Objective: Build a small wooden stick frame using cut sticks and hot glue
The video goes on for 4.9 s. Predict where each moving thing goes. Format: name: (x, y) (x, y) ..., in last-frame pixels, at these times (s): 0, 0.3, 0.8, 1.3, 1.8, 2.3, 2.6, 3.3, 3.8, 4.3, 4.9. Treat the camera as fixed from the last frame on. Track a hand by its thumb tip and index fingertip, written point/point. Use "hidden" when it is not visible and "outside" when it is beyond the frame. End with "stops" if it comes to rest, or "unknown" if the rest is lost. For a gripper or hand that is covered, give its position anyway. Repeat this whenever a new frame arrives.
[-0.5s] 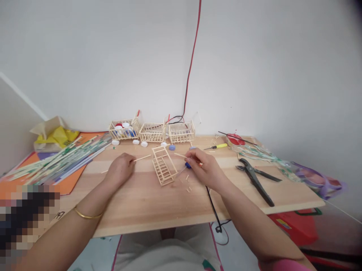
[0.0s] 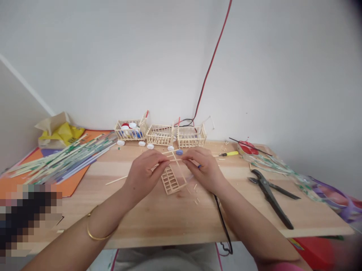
wooden stick: (189, 159) (184, 154) (182, 153) (182, 153) (181, 152) (182, 152) (182, 152) (203, 155) (220, 169) (221, 186) (216, 191)
left hand: (168, 163)/(171, 164) (159, 160)/(161, 160) (161, 160)/(161, 159) (164, 158)/(161, 159) (165, 158)/(158, 159) (165, 159)/(158, 159) (164, 158)/(158, 159) (176, 168)/(178, 170) (187, 191)/(189, 193) (204, 217)/(202, 221) (201, 224)/(197, 226)
right hand: (186, 160)/(182, 161) (180, 157)/(178, 158) (178, 156)/(176, 157) (178, 156)/(176, 157) (177, 156)/(176, 157) (177, 155)/(177, 158) (178, 155)/(178, 158) (184, 165)/(183, 168) (243, 184)/(240, 181) (215, 185)/(222, 184) (273, 201)/(280, 190)

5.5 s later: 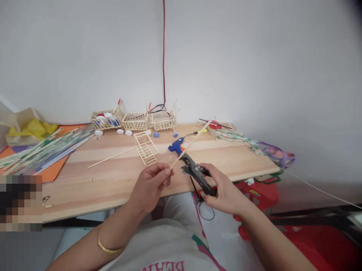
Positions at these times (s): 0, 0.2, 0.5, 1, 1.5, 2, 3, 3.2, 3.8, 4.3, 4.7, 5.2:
black cutting pliers: (197, 175) (191, 177) (188, 179) (187, 180) (189, 173) (190, 170) (186, 170) stops
wooden stick: (190, 145) (194, 149) (201, 154) (204, 161) (196, 149) (194, 147) (184, 152) (184, 153) (182, 154) (181, 155) (181, 155) (186, 141)
left hand: (171, 170)/(170, 171) (173, 172)/(173, 173) (175, 173)/(174, 176) (174, 176)/(171, 176) (180, 166)/(176, 170) (183, 161)/(180, 166) (178, 165)/(176, 172) stops
right hand: (210, 191)/(200, 166) (205, 196)/(193, 169) (203, 194)/(191, 171) (202, 195)/(190, 173) (197, 186)/(191, 176) (194, 183)/(196, 179) (188, 178)/(196, 180) stops

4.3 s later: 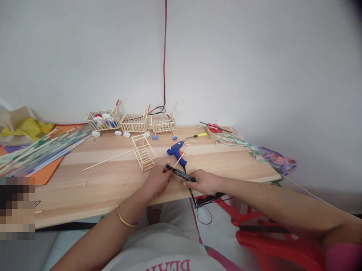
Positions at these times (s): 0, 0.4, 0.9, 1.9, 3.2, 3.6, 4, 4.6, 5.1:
black cutting pliers: (182, 174) (182, 174) (183, 174) (215, 156) stops
wooden stick: (180, 159) (180, 159) (185, 144) stops
short wooden stick piece: hidden hidden (169, 172) (174, 167) (138, 141) (140, 141) (140, 141) (138, 140) (135, 140)
right hand: (185, 184)/(194, 188) (183, 183)/(193, 189) (184, 185)/(194, 188) (185, 164)/(179, 159) (142, 139)/(142, 141) (144, 141)/(148, 146) (141, 140)/(147, 144) (147, 136)/(150, 137) (151, 130)/(149, 131)

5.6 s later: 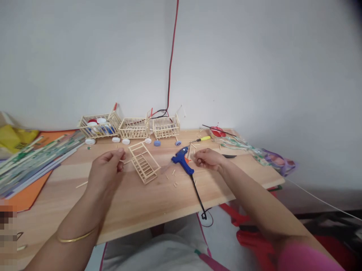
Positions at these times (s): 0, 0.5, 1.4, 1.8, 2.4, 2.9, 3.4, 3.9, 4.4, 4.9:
wooden stick: (189, 152) (188, 152) (187, 149) (179, 161) (168, 176) stops
short wooden stick piece: (127, 162) (123, 168) (159, 185) (176, 192) (170, 192) (169, 192) (170, 193) (169, 192) stops
left hand: (126, 150)/(125, 157) (117, 164)/(119, 169) (161, 192)/(158, 200) (177, 194)/(176, 192) (172, 197)/(171, 201) (171, 197)/(170, 200) (172, 197)/(171, 199) (170, 198)/(171, 199) (170, 198)/(172, 197) (168, 198)/(169, 198)
right hand: (193, 156)/(197, 157) (187, 157)/(191, 158) (185, 154)/(185, 158) (184, 190)/(190, 192) (174, 200)/(170, 201) (176, 197)/(171, 196) (174, 200)/(169, 196) (172, 201)/(166, 191) (171, 200)/(166, 189) (173, 199)/(172, 198)

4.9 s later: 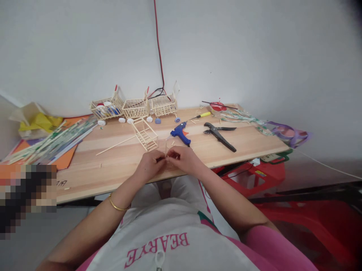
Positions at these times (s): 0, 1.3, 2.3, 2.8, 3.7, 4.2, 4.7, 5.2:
black cutting pliers: (218, 135) (218, 135) (218, 135) (218, 135) (218, 135) (218, 135) (219, 137) (210, 136)
wooden stick: (166, 149) (166, 151) (182, 136) (175, 132) (177, 128) (176, 126) (173, 129) (176, 128)
short wooden stick piece: (165, 156) (165, 158) (176, 150) (176, 150) (181, 146) (180, 146) (175, 145) (176, 146)
left hand: (166, 160)/(167, 161) (166, 160)/(166, 163) (178, 153)/(178, 157) (178, 150)/(178, 151) (184, 143)/(186, 142) (185, 144)/(187, 145) (179, 148)/(177, 151) (180, 149)/(180, 151)
right hand: (169, 159)/(168, 159) (167, 160)/(168, 160) (174, 150)/(176, 153) (213, 142)/(217, 128) (185, 151)/(184, 145) (184, 151)/(185, 148) (220, 143)/(221, 126) (222, 149)/(211, 135)

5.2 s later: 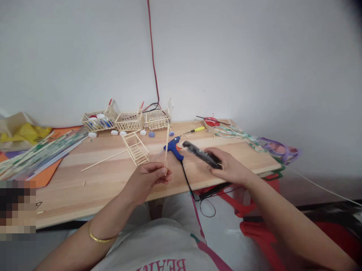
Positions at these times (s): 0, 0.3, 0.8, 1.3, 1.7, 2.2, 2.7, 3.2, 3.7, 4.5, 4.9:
black cutting pliers: (202, 155) (196, 168) (190, 173) (189, 173) (187, 172) (183, 171) (183, 171) (179, 170) (178, 169) stops
wooden stick: (167, 148) (173, 150) (177, 155) (179, 156) (178, 156) (179, 153) (176, 157) (173, 156) stops
short wooden stick piece: (166, 167) (170, 173) (169, 175) hidden hidden hidden hidden hidden hidden hidden (164, 169)
left hand: (169, 170)/(170, 172) (173, 175)/(174, 178) (174, 178)/(174, 182) (171, 178)/(174, 182) (170, 174)/(172, 178) (168, 172)/(171, 176) (173, 171)/(172, 176) (171, 172)/(168, 173) (171, 170)/(169, 171) stops
right hand: (214, 169)/(203, 154) (209, 181)/(197, 166) (207, 186)/(193, 170) (204, 184)/(193, 170) (196, 181)/(194, 174) (192, 181)/(191, 174) (187, 182)/(193, 178) (183, 179)/(190, 178) (181, 177)/(190, 181) (177, 177)/(191, 183) (176, 174)/(191, 182)

